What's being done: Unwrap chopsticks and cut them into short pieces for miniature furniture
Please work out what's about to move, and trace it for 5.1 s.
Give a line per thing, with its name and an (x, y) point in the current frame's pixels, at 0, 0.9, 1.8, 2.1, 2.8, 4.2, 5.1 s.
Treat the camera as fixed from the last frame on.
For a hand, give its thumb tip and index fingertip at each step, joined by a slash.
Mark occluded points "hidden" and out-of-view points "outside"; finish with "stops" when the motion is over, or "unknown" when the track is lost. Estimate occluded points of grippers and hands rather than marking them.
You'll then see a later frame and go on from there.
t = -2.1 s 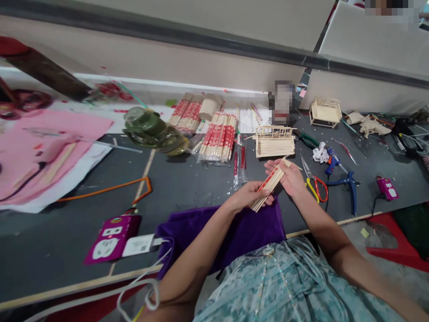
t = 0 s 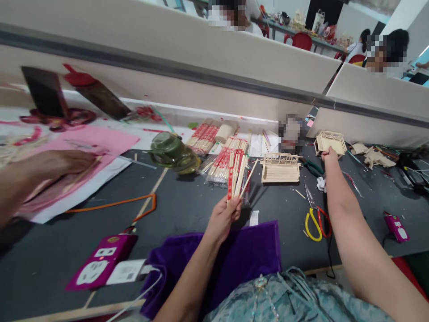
bunch of wooden chopsticks: (236, 177) (232, 182) (255, 194) (246, 193) (250, 195) stops
single wooden chopstick: hidden hidden (281, 225) (283, 219) (285, 214) (283, 212) (283, 211)
left hand: (241, 196)/(241, 201) (237, 201)/(239, 204) (252, 217)/(250, 223) (253, 211)/(246, 217) (261, 213)/(255, 216) stops

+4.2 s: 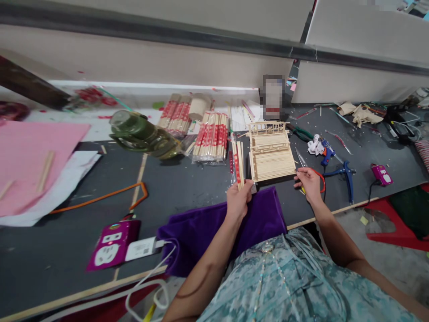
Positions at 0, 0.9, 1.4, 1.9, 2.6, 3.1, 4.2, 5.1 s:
bunch of wooden chopsticks: (239, 165) (239, 165) (239, 165) (239, 165) (239, 165) (240, 166) (218, 181) (215, 183)
single wooden chopstick: (276, 177) (275, 177) (275, 177) (276, 177) (276, 177) (276, 177) (255, 195) (243, 194)
left hand: (254, 180)/(249, 185) (254, 180)/(249, 185) (254, 180)/(250, 185) (254, 180)/(249, 186) (254, 180)/(249, 187) (254, 181)/(250, 187) (218, 193)/(210, 186) (270, 190)/(273, 191)
right hand: (297, 173)/(299, 170) (298, 173)/(296, 174) (298, 172)/(296, 173) (299, 172)/(296, 173) (299, 172)/(296, 173) (299, 172)/(296, 174) (281, 187)/(279, 193) (275, 190)/(272, 193)

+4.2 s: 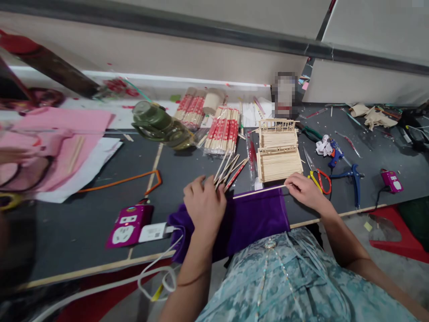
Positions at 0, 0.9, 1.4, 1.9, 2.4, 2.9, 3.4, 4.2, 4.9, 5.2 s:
single wooden chopstick: (261, 191) (250, 189) (251, 187) (251, 183) (256, 175) (265, 172) (265, 177) (261, 183) (261, 187) (260, 187)
scissors with yellow and red handles: (316, 176) (316, 176) (316, 176) (315, 175) (318, 174) (305, 187) (290, 186) (291, 188) (290, 193) (290, 189)
left hand: (226, 185)/(219, 178) (277, 187)/(279, 189) (275, 185)/(277, 188) (270, 176)/(272, 177) (273, 167)/(274, 170) (278, 166)/(280, 169) (277, 173)/(280, 176) (279, 177)/(280, 181) (278, 179)/(279, 187) (278, 178)/(278, 180)
right hand: (288, 185)/(285, 190) (282, 187)/(279, 190) (281, 186)/(276, 189) (315, 181)/(314, 176) (320, 181)/(323, 171) (298, 195)/(299, 175) (287, 194)/(286, 176) (285, 196)/(286, 186) (283, 199)/(283, 192) (283, 197)/(282, 190)

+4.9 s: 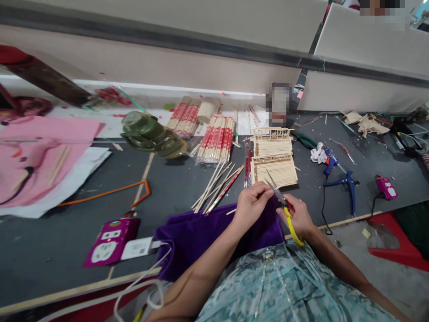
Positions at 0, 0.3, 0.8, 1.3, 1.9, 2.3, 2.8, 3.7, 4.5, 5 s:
single wooden chopstick: (255, 199) (254, 198) (255, 197) (255, 199) (251, 192) (247, 195) (248, 196) (242, 202) (239, 193) (205, 205)
scissors with yellow and red handles: (284, 205) (284, 201) (284, 199) (287, 200) (313, 194) (309, 189) stops
left hand: (272, 190)/(273, 198) (272, 188)/(272, 191) (275, 187)/(275, 193) (276, 188)/(276, 195) (269, 182)/(269, 182) (268, 182)/(267, 184) (271, 186)/(273, 186) (272, 193)/(275, 192) (263, 185)/(268, 184) (239, 189)/(240, 192)
right hand: (278, 210)/(277, 202) (278, 207)/(277, 199) (279, 208)/(279, 201) (281, 210)/(280, 201) (301, 200)/(304, 187) (307, 195)/(314, 182) (296, 186)/(295, 173) (279, 191)/(284, 197) (301, 180)/(297, 178) (312, 171)/(310, 172)

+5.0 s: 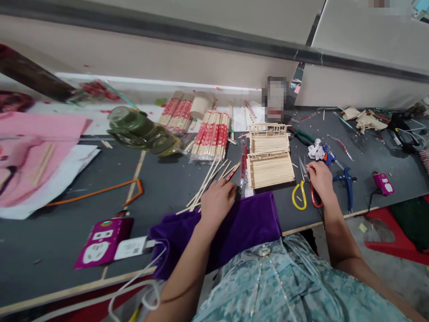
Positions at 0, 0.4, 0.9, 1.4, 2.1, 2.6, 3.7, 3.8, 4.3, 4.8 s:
miniature chopstick bench: (271, 169) (271, 169) (271, 169) (270, 170) (273, 171) (274, 167) (275, 167) (275, 167) (274, 168) (278, 176)
short chopstick piece: hidden hidden hidden hidden hidden hidden (310, 166) (309, 166) (299, 198) (299, 198)
left hand: (235, 187)/(236, 189) (238, 187)/(240, 189) (229, 178)/(231, 179) (252, 189)/(248, 167) (256, 176)/(253, 166) (257, 176)/(255, 163) (211, 150)/(209, 147) (211, 150)/(209, 146) (250, 177)/(251, 163) (257, 170)/(254, 174)
right hand: (309, 168)/(307, 169) (310, 165)/(308, 165) (309, 168)/(307, 164) (291, 184)/(290, 164) (294, 167)/(292, 162) (295, 161)/(293, 157) (314, 164)/(311, 161) (313, 165)/(310, 161) (296, 175)/(295, 161) (300, 157)/(297, 158)

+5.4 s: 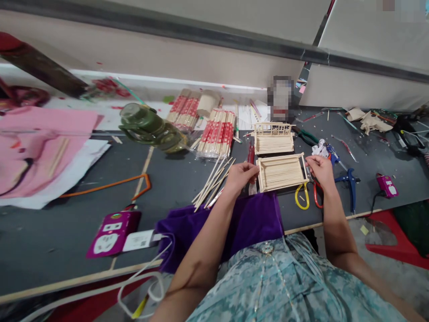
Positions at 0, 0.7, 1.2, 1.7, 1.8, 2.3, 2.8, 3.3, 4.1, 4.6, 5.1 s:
right hand: (307, 160)/(304, 160) (300, 167)/(297, 167) (302, 167)/(301, 165) (303, 168)/(302, 164) (303, 168)/(302, 164) (304, 167)/(302, 164) (301, 168)/(300, 170) (299, 169)/(298, 173) (297, 171)/(297, 175) (299, 165)/(300, 169) (297, 163)/(296, 166)

